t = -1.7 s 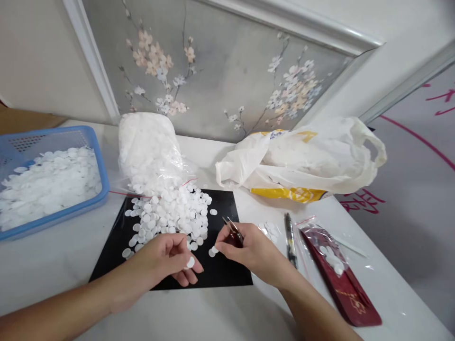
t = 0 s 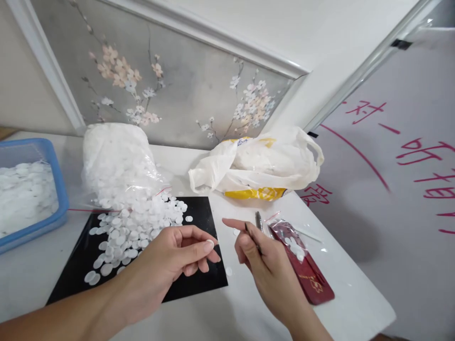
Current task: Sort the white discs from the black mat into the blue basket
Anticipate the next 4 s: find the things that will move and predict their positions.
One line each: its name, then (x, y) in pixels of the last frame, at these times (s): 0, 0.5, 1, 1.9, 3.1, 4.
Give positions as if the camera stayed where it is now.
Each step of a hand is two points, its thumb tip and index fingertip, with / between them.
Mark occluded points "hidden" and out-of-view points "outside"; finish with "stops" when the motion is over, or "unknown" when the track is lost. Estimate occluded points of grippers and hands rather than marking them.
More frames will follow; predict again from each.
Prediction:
small metal snips: (254, 239) (219, 259) (215, 262) (215, 265) (187, 255) (197, 239)
small white disc: (210, 243) (208, 253) (209, 262) (207, 264) hidden hidden
left hand: (218, 242)/(218, 247) (212, 256)/(215, 257) (210, 262)/(216, 272) (211, 267)/(216, 275) (149, 242)/(157, 243) (171, 248)/(163, 260)
right hand: (238, 230)/(222, 222) (229, 268)/(214, 242) (228, 271)/(210, 249) (227, 271)/(210, 252) (180, 253)/(178, 260) (171, 244)/(176, 248)

